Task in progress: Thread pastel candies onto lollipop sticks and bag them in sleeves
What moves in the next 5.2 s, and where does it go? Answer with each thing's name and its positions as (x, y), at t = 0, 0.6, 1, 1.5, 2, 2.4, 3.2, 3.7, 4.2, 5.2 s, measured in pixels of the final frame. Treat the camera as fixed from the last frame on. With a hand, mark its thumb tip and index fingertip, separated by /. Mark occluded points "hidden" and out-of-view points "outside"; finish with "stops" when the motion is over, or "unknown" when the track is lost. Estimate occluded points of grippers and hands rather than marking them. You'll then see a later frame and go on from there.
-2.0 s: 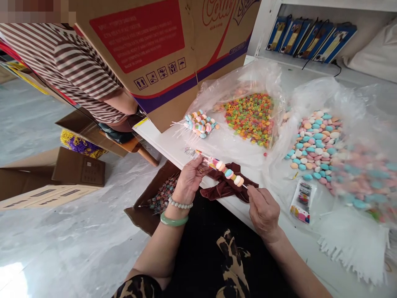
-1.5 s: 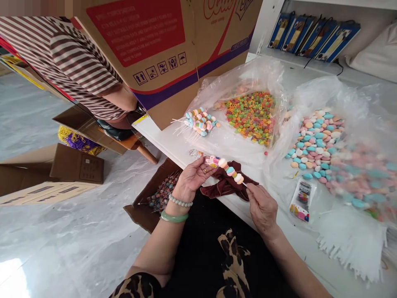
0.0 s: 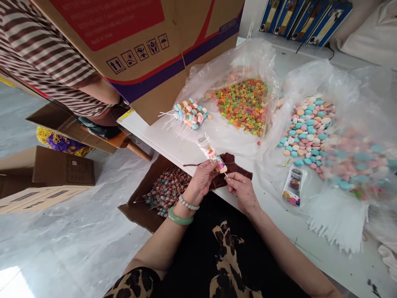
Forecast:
pastel candy skewer with orange and white candies: (217, 162) (217, 161) (215, 162) (219, 163) (219, 160) (221, 159) (216, 163) (218, 165) (262, 169) (244, 164)
clear printed candy sleeve: (209, 151) (213, 153) (209, 157) (216, 159) (216, 157) (218, 156) (213, 160) (214, 161) (264, 167) (246, 162)
left hand: (218, 160)/(218, 162) (220, 160)/(221, 158) (213, 157)/(212, 156) (223, 163)/(223, 162) (234, 176)/(231, 171) (227, 165)/(226, 169) (222, 163)/(225, 165) (234, 173)/(236, 170) (254, 183)/(247, 188) (241, 174)/(233, 181)
right hand: (226, 178)/(225, 181) (226, 178)/(224, 183) (232, 180)/(227, 183) (231, 176)/(227, 178) (233, 177)/(231, 161) (236, 177)/(229, 169) (227, 181)/(224, 171) (229, 171)/(224, 178) (254, 170)/(253, 170) (245, 174)/(241, 173)

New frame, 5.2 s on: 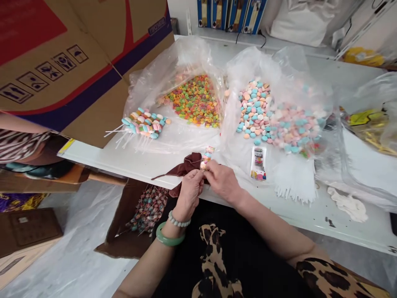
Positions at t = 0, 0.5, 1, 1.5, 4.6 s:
right hand: (209, 168)/(206, 169) (205, 177)/(201, 179) (208, 172)/(202, 173) (207, 174)/(206, 167) (378, 129)/(381, 130)

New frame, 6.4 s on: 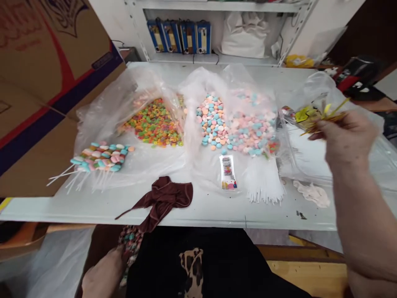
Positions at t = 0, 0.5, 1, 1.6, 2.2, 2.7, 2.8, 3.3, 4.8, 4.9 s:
bunch of gold twist ties: (324, 121) (209, 156) (212, 156) stops
clear printed candy sleeve: hidden hidden hidden (233, 170) (232, 171) (231, 169) (230, 168) (142, 186) (61, 222) (59, 226)
right hand: (314, 121)/(317, 122) (211, 156)/(208, 154) (227, 154)/(225, 155) (238, 175)/(243, 163) (239, 171)/(237, 172) (240, 169)/(238, 172) (236, 168)/(234, 172) (154, 187)/(161, 190) unknown

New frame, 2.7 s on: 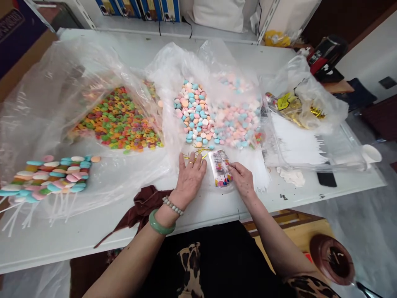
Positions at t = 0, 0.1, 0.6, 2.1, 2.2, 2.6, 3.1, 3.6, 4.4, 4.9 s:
clear printed candy sleeve: (220, 168) (220, 168) (121, 211) (8, 281) (6, 287) outside outside outside (47, 238) (67, 212)
pastel candy skewer with pink, green and blue candies: hidden hidden hidden hidden hidden hidden (29, 222) (29, 222) (80, 171) (92, 172)
left hand: (202, 171)/(207, 164) (203, 175)/(207, 169) (113, 206)/(127, 201) (13, 279)/(6, 278) (15, 281)/(5, 281) outside outside (31, 257)/(41, 257) (49, 234)/(61, 228) (69, 209)/(83, 204)
right hand: (230, 167)/(227, 170) (226, 168)/(224, 172) (136, 209)/(146, 209) unknown

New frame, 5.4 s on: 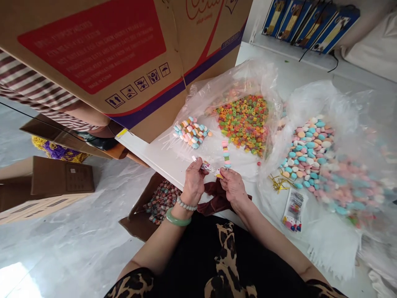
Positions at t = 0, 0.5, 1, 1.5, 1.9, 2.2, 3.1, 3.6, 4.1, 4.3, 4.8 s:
clear printed candy sleeve: (207, 168) (208, 165) (209, 161) (209, 167) (211, 168) (211, 162) (196, 155) (204, 157) (204, 160) (205, 158) (196, 158)
pastel candy skewer with pink, green and blue candies: (226, 155) (225, 156) (224, 153) (226, 151) (223, 153) (223, 153) (217, 167) (216, 172) (210, 170) (213, 170) (213, 170)
left hand: (201, 157)/(203, 164) (215, 166)/(213, 169) (216, 164)/(215, 165) (217, 163)/(214, 165) (211, 157)/(211, 165) (218, 165)/(218, 167) (195, 154)/(198, 156) (206, 159)/(209, 158) (209, 164)/(210, 167) (198, 157)/(204, 159) (196, 157)/(199, 157)
right hand: (221, 169)/(225, 176) (220, 169)/(223, 174) (219, 170)/(221, 170) (218, 168)/(224, 172) (220, 166)/(224, 175) (222, 166)/(225, 173) (234, 181)/(228, 181) (225, 183)/(225, 187) (218, 183)/(219, 186) (221, 182)/(222, 185) (223, 181)/(224, 185)

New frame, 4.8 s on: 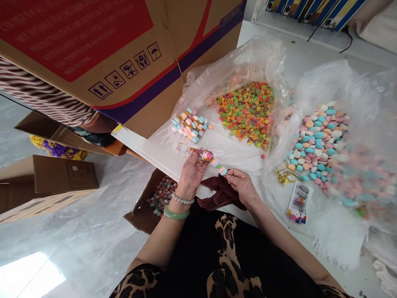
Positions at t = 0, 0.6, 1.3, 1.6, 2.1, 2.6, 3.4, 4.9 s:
clear printed candy sleeve: (196, 152) (203, 152) (205, 154) (199, 150) (199, 152) (206, 153) (206, 157) (212, 150)
pastel candy skewer with pink, green and blue candies: (215, 164) (213, 165) (211, 162) (211, 164) (212, 165) (212, 160) (211, 162) (214, 153)
left hand: (196, 151)/(199, 151) (206, 155)/(208, 156) (212, 160)/(214, 162) (202, 152)/(205, 151) (204, 155)/(204, 153) (208, 156)/(211, 155) (209, 155)/(209, 155) (217, 165)/(217, 166)
right hand: (226, 176)/(226, 179) (222, 178)/(222, 180) (222, 175)/(223, 179) (223, 175)/(223, 178) (223, 175)/(225, 177) (221, 173)/(223, 176) (218, 170)/(221, 177) (220, 169)/(219, 173)

